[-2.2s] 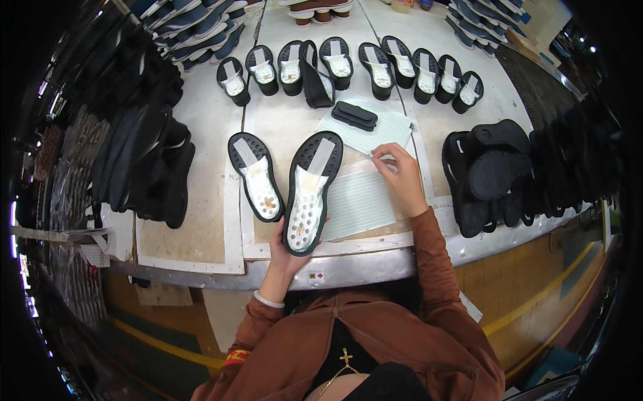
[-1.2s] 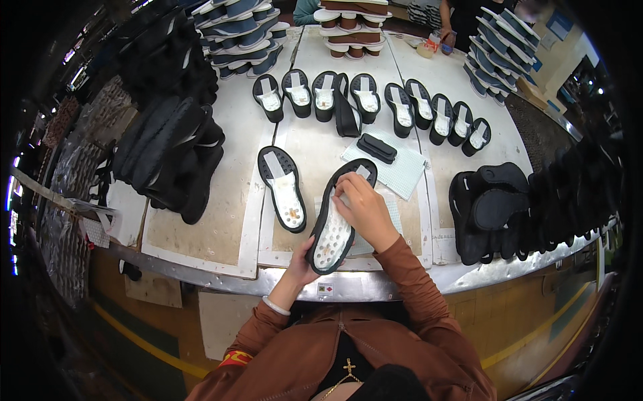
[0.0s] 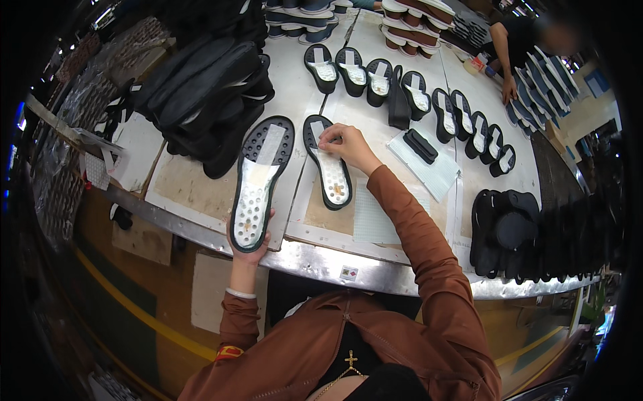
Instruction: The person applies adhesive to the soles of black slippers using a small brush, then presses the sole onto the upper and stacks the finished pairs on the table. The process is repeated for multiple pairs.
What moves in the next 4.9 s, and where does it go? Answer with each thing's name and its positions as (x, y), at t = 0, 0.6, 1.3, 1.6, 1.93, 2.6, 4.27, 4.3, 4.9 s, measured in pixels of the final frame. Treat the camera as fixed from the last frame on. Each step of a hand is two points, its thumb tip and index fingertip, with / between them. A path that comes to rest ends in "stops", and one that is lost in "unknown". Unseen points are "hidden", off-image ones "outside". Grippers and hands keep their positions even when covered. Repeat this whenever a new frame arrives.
black wedge sole with white inset: (259, 183) (266, 186) (264, 182) (270, 175) (284, 168) (406, 152) (398, 163) (398, 162) (413, 164)
black wedge sole with white inset: (330, 163) (330, 163) (330, 163) (326, 160) (329, 155) (497, 174) (459, 182) stops
left hand: (225, 212)/(249, 194) (229, 214)/(256, 197) (230, 211)/(257, 193) (275, 199)/(254, 170) (302, 185)/(262, 145) (417, 197)/(397, 127) (360, 228)/(382, 182) (358, 228)/(383, 183) (410, 212)/(388, 146)
right hand: (320, 146)/(322, 143) (318, 154)/(321, 151) (333, 134)/(338, 131) (317, 193)/(349, 183) (348, 183)/(352, 172) (506, 208)/(485, 176) (471, 218)/(444, 194) (471, 218)/(444, 194) (461, 208)/(468, 182)

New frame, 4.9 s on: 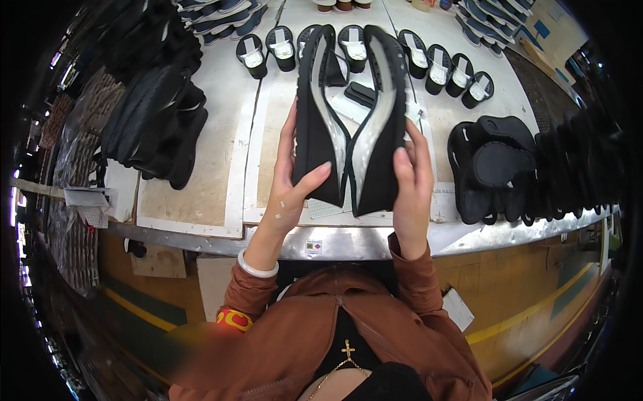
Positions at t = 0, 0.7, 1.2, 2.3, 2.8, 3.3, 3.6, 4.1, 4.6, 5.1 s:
black wedge sole with white inset: (320, 118) (327, 124) (322, 125) (335, 196) (389, 189) (396, 187) (419, 203) (495, 212) (506, 210) (439, 201)
black wedge sole with white inset: (380, 120) (369, 128) (377, 106) (345, 203) (409, 193) (409, 195) (430, 212) (504, 210) (501, 223) (450, 206)
left hand: (327, 171)/(294, 110) (357, 178)/(307, 101) (318, 159)/(302, 120) (304, 208)/(329, 199) (248, 171)/(262, 157) (220, 178)/(234, 159) (236, 170)/(245, 152) (452, 188)/(438, 179) (466, 200)/(448, 181) (430, 227)/(421, 189)
right hand: (397, 150)/(404, 117) (382, 139)/(386, 115) (376, 151)/(399, 104) (384, 183)/(385, 165) (438, 169)/(415, 150) (430, 171)/(405, 155) (464, 201)/(458, 162) (537, 212)/(534, 216) (533, 220)/(534, 218) (471, 186)/(485, 145)

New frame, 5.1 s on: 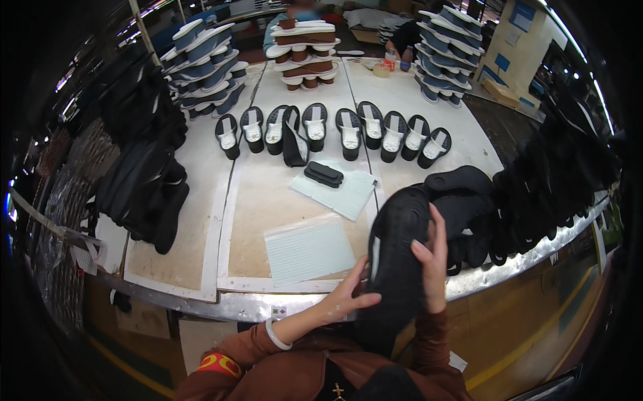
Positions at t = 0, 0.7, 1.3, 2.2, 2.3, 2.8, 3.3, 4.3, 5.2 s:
black wedge sole with white inset: (382, 263) (350, 325) (475, 270) (468, 254) (468, 253) (470, 252) (462, 251) stops
black wedge sole with white inset: (400, 266) (325, 328) (480, 256) (471, 241) (471, 241) (470, 240) (463, 240) stops
left hand: (377, 287)/(374, 254) (338, 316)/(341, 301) (414, 233)/(416, 231) (430, 245)/(415, 226) (428, 241)/(415, 225) (415, 229)/(400, 207) (437, 236)/(412, 210) (425, 184)/(409, 174) (153, 241)/(141, 229)
right hand: (412, 245)/(428, 203) (350, 341)/(338, 275) (486, 252)/(486, 253) (484, 247)/(489, 255) (483, 246)/(490, 254) (495, 245)/(506, 250) (474, 159)/(476, 157) (461, 168)/(471, 166) (471, 167)/(473, 153)

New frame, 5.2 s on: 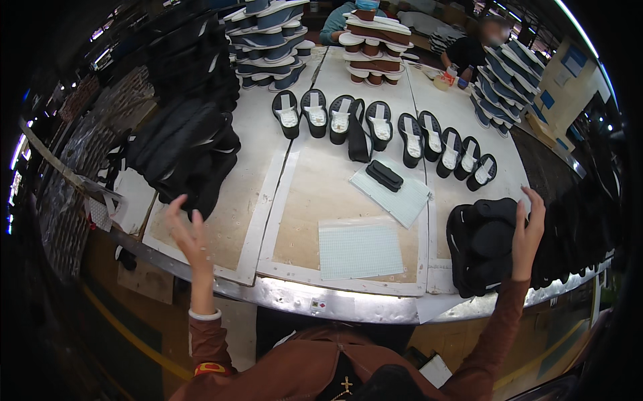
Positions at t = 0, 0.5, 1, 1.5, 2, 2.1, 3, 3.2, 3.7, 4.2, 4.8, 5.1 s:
black high-heeled sole with white inset: (191, 150) (191, 150) (191, 151) (199, 170) (282, 276) (291, 282) (296, 263) (311, 267) (329, 238) (332, 242) (334, 245) (310, 246)
black high-heeled sole with white inset: (181, 137) (181, 137) (184, 139) (189, 155) (288, 261) (298, 265) (316, 271) (339, 272) (399, 238) (390, 250) (385, 250) (370, 250)
left hand: (195, 211)/(182, 196) (182, 183)/(149, 174) (183, 170)/(153, 162) (192, 191)/(159, 179) (247, 288)/(247, 243) (254, 290)/(257, 246) (292, 247)/(312, 253) (310, 257)/(323, 261) (357, 225)/(344, 196) (365, 220)/(351, 200) (324, 188)/(338, 195) (314, 209)/(331, 193)
right hand: (522, 204)/(525, 192) (406, 259)/(408, 238) (396, 264)/(399, 248) (395, 265)/(398, 250) (341, 284)/(352, 237) (332, 301)/(333, 246) (342, 286)/(344, 261) (336, 292)/(319, 283) (389, 230)/(404, 206) (385, 239)/(397, 212) (382, 237)/(391, 214) (389, 222)/(366, 216)

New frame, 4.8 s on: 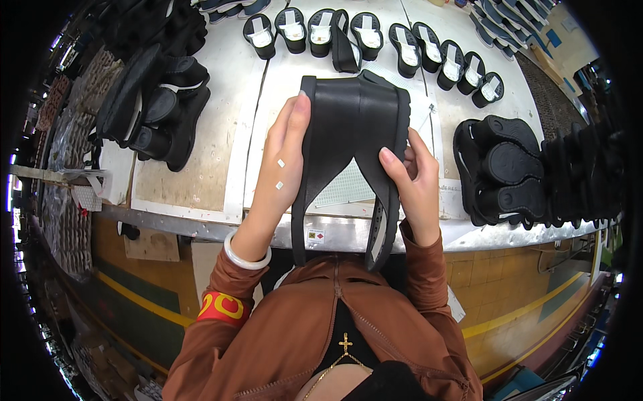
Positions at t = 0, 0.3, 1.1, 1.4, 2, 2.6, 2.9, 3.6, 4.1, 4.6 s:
black high-heeled sole with white inset: (323, 165) (297, 170) (239, 179) (257, 179) (280, 174) (276, 177) (276, 179) (276, 178) (276, 177) (265, 181)
black high-heeled sole with white inset: (383, 165) (362, 167) (263, 155) (253, 115) stops
left hand: (298, 96)/(320, 106) (293, 126)/(314, 106) (216, 140)/(232, 122) (237, 148)/(238, 134) (261, 138)/(261, 125) (259, 145)/(255, 130) (257, 145)/(256, 131) (258, 144)/(257, 130) (260, 145)/(256, 130) (243, 148)/(246, 136)
right hand: (379, 151)/(388, 125) (386, 134)/(358, 130) (271, 141)/(272, 129) (352, 127)/(350, 121) (386, 145)/(385, 137) (384, 147)/(384, 140) (383, 149)/(384, 143) (383, 148)/(385, 142) (384, 147)/(386, 142) (389, 140)/(390, 137)

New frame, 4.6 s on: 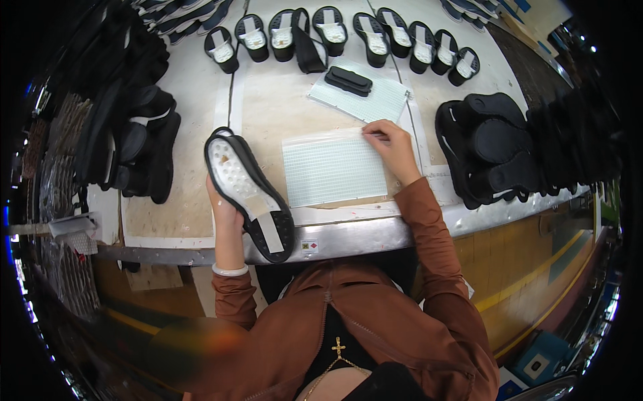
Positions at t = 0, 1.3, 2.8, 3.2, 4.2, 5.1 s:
black high-heeled sole with white inset: (250, 197) (217, 229) (219, 228) (226, 230) (278, 202) (257, 204)
black high-heeled sole with white inset: (224, 134) (224, 134) (224, 134) (224, 134) (224, 134) (238, 170)
left hand: (222, 169)/(223, 155) (188, 212)/(193, 198) (190, 212)/(196, 198) (190, 210)/(193, 197) (230, 167)/(239, 154) (203, 184)/(234, 163)
right hand: (369, 136)/(368, 132) (249, 202)/(247, 197) (244, 192)/(244, 181) (240, 194)/(237, 189) (289, 201)/(288, 192) (267, 203)/(263, 169)

